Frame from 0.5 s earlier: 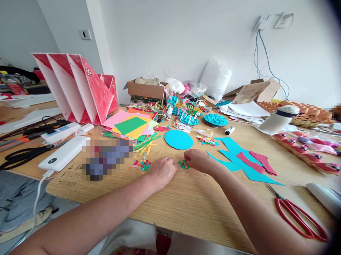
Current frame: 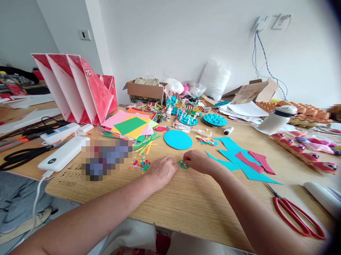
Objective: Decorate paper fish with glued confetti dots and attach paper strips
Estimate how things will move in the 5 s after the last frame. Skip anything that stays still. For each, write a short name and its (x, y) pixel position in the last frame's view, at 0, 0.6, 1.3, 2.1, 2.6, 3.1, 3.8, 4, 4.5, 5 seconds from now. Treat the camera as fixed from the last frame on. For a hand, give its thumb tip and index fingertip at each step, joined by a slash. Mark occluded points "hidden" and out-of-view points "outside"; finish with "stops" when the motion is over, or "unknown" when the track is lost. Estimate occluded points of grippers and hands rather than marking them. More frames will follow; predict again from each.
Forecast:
yellow confetti dot: hidden hidden (176, 159) (175, 160) (175, 162) (177, 160) (176, 159) (172, 155) (167, 164) (167, 164)
left hand: (174, 168)/(177, 169) (174, 168)/(177, 168) (177, 163)/(176, 159) (168, 152)/(177, 156) (170, 154)/(177, 156) (179, 163)/(179, 162) (175, 160)/(174, 162) (173, 157)/(171, 159) (165, 149)/(164, 151) (154, 140)/(152, 141)
right hand: (187, 161)/(186, 164) (187, 161)/(186, 164) (179, 159)/(178, 161) (177, 162)/(174, 162) (177, 162)/(175, 165) (176, 159)/(178, 163) (183, 155)/(184, 159) (199, 148)/(199, 151) (196, 149)/(197, 153) (179, 163)/(176, 166)

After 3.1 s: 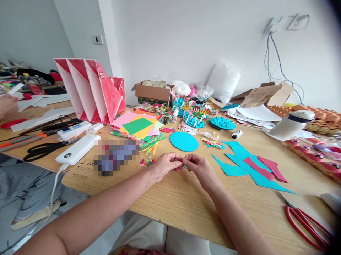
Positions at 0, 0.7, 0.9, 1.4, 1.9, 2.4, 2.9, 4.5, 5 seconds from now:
yellow confetti dot: (183, 161) (182, 160) (178, 156) (173, 164) (173, 164) (173, 164) (173, 164) (173, 164) hidden
left hand: (185, 163)/(185, 163) (182, 161)/(181, 163) (179, 158)/(178, 159) (172, 149)/(171, 151) (162, 140)/(160, 141) (164, 142)/(163, 144) (171, 149)/(169, 151) (162, 143)/(166, 142) (143, 159)/(147, 164)
right hand: (182, 159)/(184, 164) (189, 156)/(190, 160) (206, 150)/(206, 154) (203, 151)/(204, 155) (185, 164)/(182, 167) (195, 157)/(191, 160) (184, 154)/(183, 156) (187, 165)/(187, 169) (170, 167)/(167, 170)

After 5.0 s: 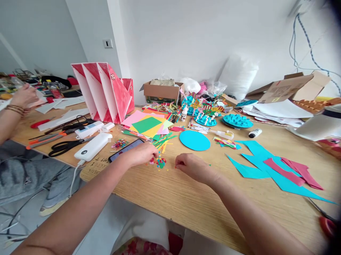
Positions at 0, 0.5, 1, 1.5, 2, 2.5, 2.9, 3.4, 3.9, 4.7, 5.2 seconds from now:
blue confetti dot: hidden hidden hidden hidden hidden hidden (160, 155) (173, 159) (179, 159) (205, 161) (203, 161)
left hand: (152, 157)/(156, 163) (154, 165)/(162, 167) (155, 166)/(161, 167) (153, 158)/(156, 160) (157, 160)/(157, 161) (156, 160)/(156, 162) (160, 158)/(159, 158) (172, 159)/(172, 156) (178, 160)/(179, 159) (190, 166)/(192, 169) (194, 169)/(196, 169)
right hand: (180, 166)/(177, 170) (172, 160)/(168, 163) (174, 168)/(165, 168) (172, 168)/(165, 167) (173, 165)/(169, 168) (173, 165)/(171, 169) (176, 163)/(170, 166) (177, 160)/(175, 161) (181, 159)/(181, 163) (209, 160)/(207, 163) (207, 161)/(205, 164)

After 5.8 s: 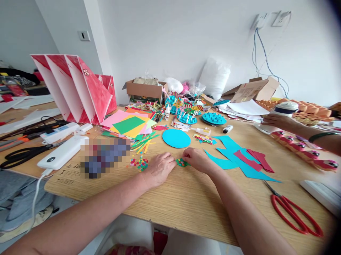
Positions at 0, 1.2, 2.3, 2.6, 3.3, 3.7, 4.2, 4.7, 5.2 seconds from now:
left hand: (174, 167)/(176, 167) (174, 168)/(176, 168) (173, 168)/(176, 167) (162, 153)/(168, 153) (131, 153)/(132, 156) (132, 154)/(132, 157) (133, 153)/(135, 156) (131, 163)/(134, 163) (132, 163)/(132, 164)
right hand: (186, 158)/(184, 160) (186, 158)/(182, 161) (187, 155)/(182, 158) (193, 148)/(189, 150) (193, 148)/(190, 149) stops

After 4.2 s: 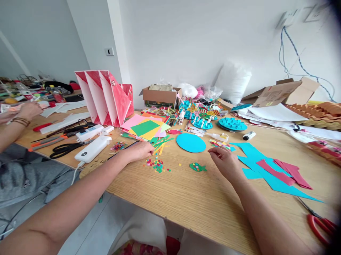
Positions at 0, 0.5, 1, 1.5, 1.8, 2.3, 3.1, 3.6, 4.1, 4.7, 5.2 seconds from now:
red confetti dot: hidden hidden (152, 164) (150, 160) (161, 160) (169, 162) (167, 164) (167, 163) (168, 162) (167, 166) (170, 163)
left hand: (149, 153)/(150, 157) (147, 162)/(150, 163) (148, 163)/(148, 164) (150, 159)/(149, 160) (160, 161)/(160, 158) (170, 165)/(170, 162) (169, 164)/(168, 161) (165, 163)/(165, 161) (170, 164)/(168, 164) (167, 162)/(164, 162) (169, 163)/(169, 164)
right hand: (212, 153)/(208, 153) (212, 153)/(208, 154) (212, 153)/(207, 154) (212, 154)/(207, 154) (201, 155)/(196, 157) (173, 163)/(171, 165) (170, 165)/(168, 169) (170, 164)/(169, 168) (171, 163)/(170, 167) (171, 166)/(168, 170) (172, 163)/(171, 166)

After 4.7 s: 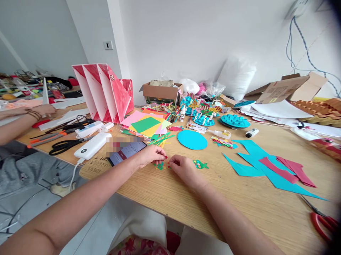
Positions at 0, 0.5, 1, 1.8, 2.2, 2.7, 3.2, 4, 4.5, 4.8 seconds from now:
red confetti dot: (168, 163) (171, 160) (187, 151) (202, 163) stops
left hand: (169, 159)/(165, 159) (171, 161)/(170, 162) (174, 161)/(171, 160) (187, 166)/(186, 164) (188, 167)/(187, 166) (188, 168)/(188, 167) (188, 169)/(187, 168) (185, 165)/(191, 169) (189, 166)/(192, 171) (189, 166)/(191, 171)
right hand: (172, 163)/(169, 167) (173, 160)/(172, 163) (189, 152)/(190, 156) (206, 162)/(205, 164) (205, 163)/(204, 165) (204, 163)/(204, 165) (203, 162)/(205, 165) (208, 163)/(202, 163) stops

